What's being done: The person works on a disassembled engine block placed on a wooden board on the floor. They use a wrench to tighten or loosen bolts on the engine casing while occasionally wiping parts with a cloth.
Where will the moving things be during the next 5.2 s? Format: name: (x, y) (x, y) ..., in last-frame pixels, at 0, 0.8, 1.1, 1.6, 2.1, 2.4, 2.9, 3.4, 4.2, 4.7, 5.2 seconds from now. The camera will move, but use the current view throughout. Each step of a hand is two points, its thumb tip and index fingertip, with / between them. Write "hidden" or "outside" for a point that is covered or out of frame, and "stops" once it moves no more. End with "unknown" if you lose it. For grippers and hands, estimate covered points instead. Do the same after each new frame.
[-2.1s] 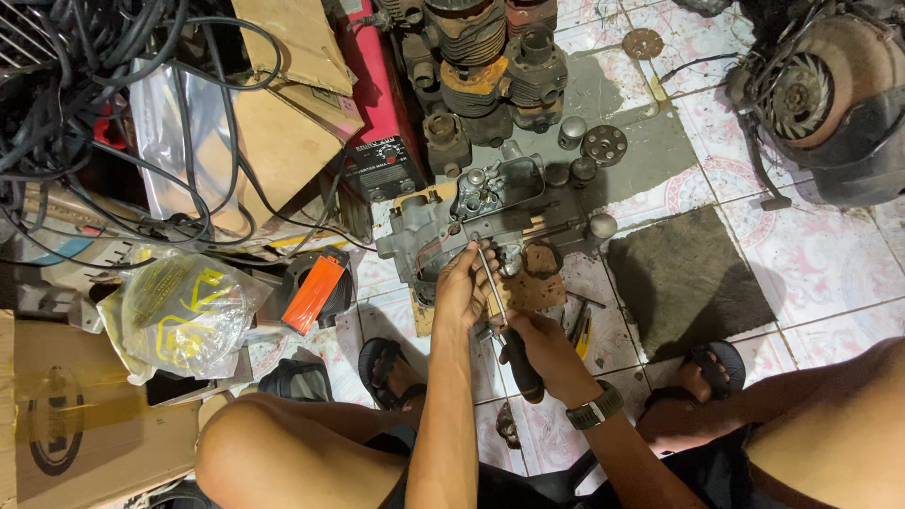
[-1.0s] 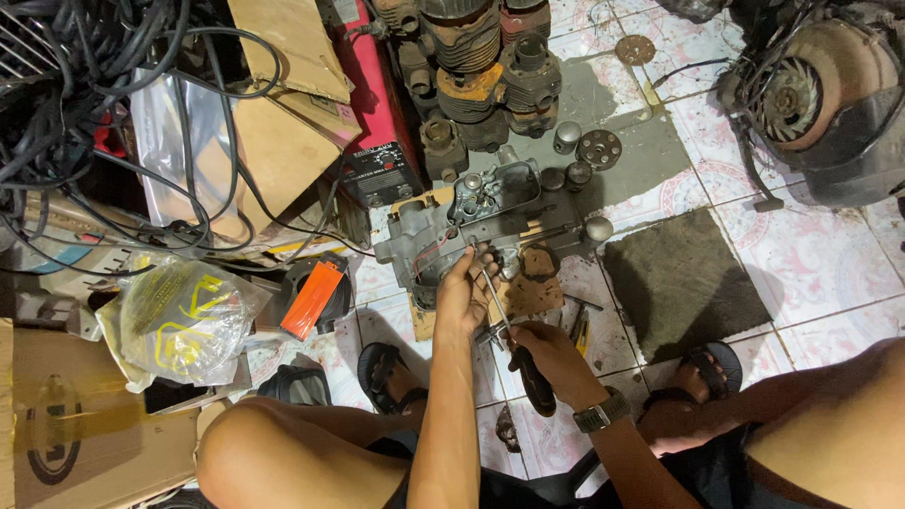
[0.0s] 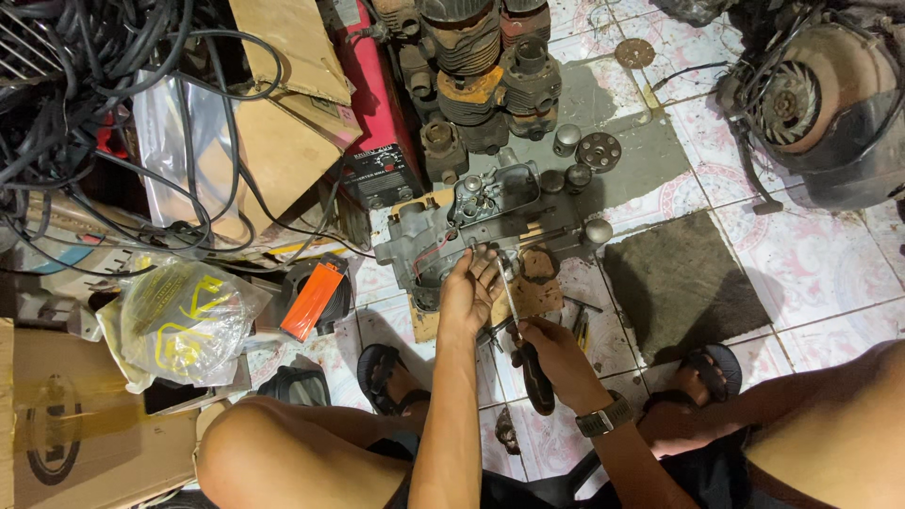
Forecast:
screwdriver with black and yellow handle: (520, 342) (522, 339) (526, 336) (521, 333) (516, 346) (549, 336) (566, 315) (564, 316) (533, 343) (519, 331) (488, 334)
small metal screw: (471, 245) (472, 246) (488, 254) (519, 269) (552, 285) (619, 263) hidden hidden hidden hidden hidden
left hand: (469, 252)/(483, 249) (471, 253)/(485, 249) (488, 260)/(503, 264) (512, 274)/(524, 273) (550, 291)/(555, 295) (571, 288)/(578, 279) (567, 285)/(582, 272) (566, 283)/(575, 272) (522, 302)/(517, 290) (511, 290)/(510, 280) (467, 297)/(468, 289)
right hand: (520, 323)/(506, 332) (522, 322)/(511, 327) (524, 317)/(512, 328) (551, 290)/(550, 287) (558, 290)/(554, 287) (630, 271)/(632, 283) (622, 268)/(620, 252) (626, 257)/(640, 239) (555, 305)/(543, 330) (523, 335)/(516, 345) (490, 346)/(484, 348)

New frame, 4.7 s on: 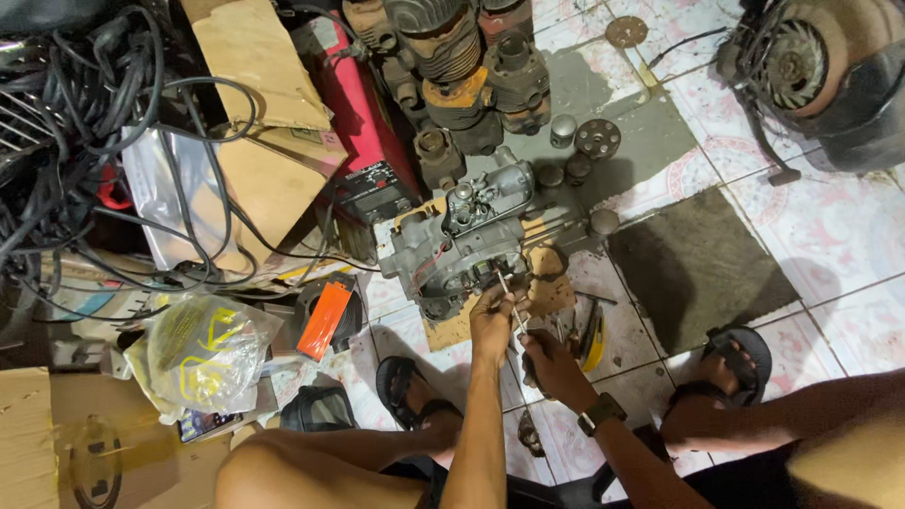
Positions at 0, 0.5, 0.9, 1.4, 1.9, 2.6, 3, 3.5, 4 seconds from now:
screwdriver with black and yellow handle: (523, 334) (494, 339) (480, 345) stops
left hand: (512, 293)/(511, 283) (469, 303)/(470, 296) (463, 304)/(466, 301) (464, 297)/(467, 297) (466, 296)/(462, 292) (466, 294)/(457, 284) (469, 293)/(461, 284) (466, 295)/(459, 286) (469, 296)/(462, 297)
right hand: (527, 338)/(522, 349) (496, 351)/(492, 353) (480, 345)/(479, 362) (476, 336)/(474, 353) (475, 340)/(468, 360) (470, 338)/(471, 357) (483, 335)/(485, 362) (471, 341)/(476, 349) (481, 341)/(482, 355)

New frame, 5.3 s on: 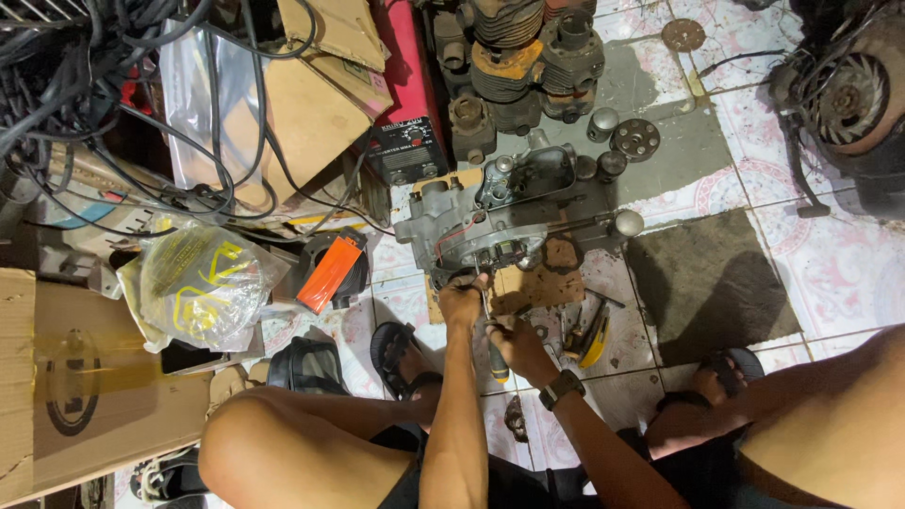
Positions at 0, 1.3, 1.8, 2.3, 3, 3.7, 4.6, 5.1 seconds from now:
right hand: (485, 331)/(485, 333) (491, 322)/(499, 320) (486, 317)/(486, 313) (491, 320)/(490, 322) (487, 310)/(484, 317) (490, 313)/(488, 322) (486, 306)/(483, 315) (489, 310)/(486, 322)

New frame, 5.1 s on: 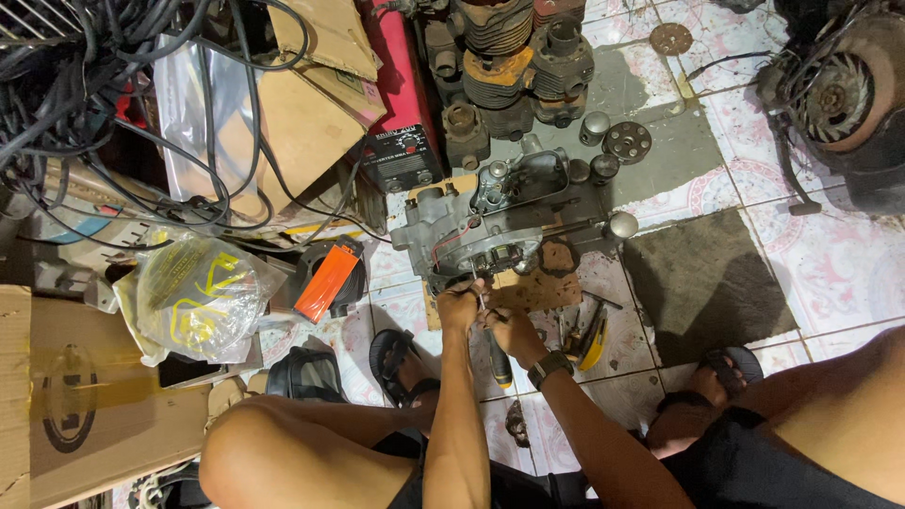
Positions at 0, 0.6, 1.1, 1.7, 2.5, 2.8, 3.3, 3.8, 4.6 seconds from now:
left hand: (484, 281)/(482, 283) (488, 284)/(483, 287) (480, 281)/(473, 285) (482, 278)/(479, 281) (478, 278)/(475, 279) (486, 279)/(485, 281) (489, 280)/(486, 283) (481, 275)/(481, 278) (466, 266)/(470, 268)
right hand: (487, 317)/(484, 329) (487, 319)/(488, 327) (478, 313)/(475, 315) (484, 318)/(484, 328) (487, 321)/(489, 335) (492, 316)/(493, 323) (495, 323)/(492, 324) (484, 317)/(482, 317) (487, 316)/(484, 306)

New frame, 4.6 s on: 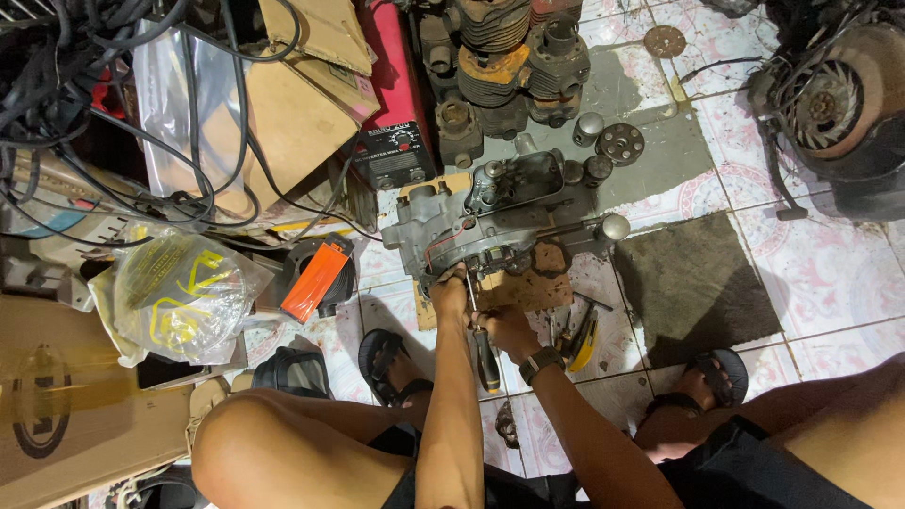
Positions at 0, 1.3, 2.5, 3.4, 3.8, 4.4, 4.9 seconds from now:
screwdriver with black and yellow handle: (479, 332) (481, 335) (613, 360) (656, 330) (631, 329) (536, 323) (535, 319)
left hand: (459, 265)/(462, 267) (467, 262)/(464, 265) (605, 291)/(599, 295) (637, 262)/(627, 264) (618, 272)/(617, 287) (530, 283)/(537, 298) (524, 274)/(531, 274)
right hand: (479, 315)/(476, 305) (478, 324)/(484, 332) (608, 340)/(601, 351) (654, 312)/(648, 323) (631, 310)/(626, 324) (532, 320)/(531, 329) (531, 320)/(526, 317)

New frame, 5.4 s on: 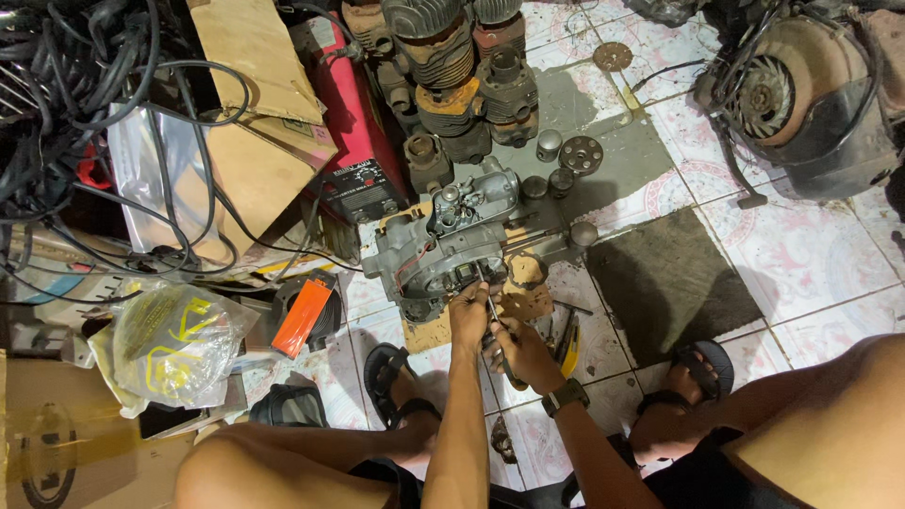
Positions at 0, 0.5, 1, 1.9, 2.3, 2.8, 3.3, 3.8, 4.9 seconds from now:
left hand: (481, 284)/(487, 281) (482, 283)/(484, 281) (475, 284)/(478, 282) (445, 278)/(428, 268) (442, 287)/(427, 269) (441, 288)/(420, 263) (492, 283)/(485, 291) stops
right hand: (489, 325)/(488, 330) (497, 323)/(492, 347) (490, 321)/(491, 337) (495, 321)/(490, 343) (495, 315)/(489, 321) (486, 323)/(491, 329) (497, 325)/(497, 348) (486, 334)/(504, 327) (499, 315)/(496, 330)

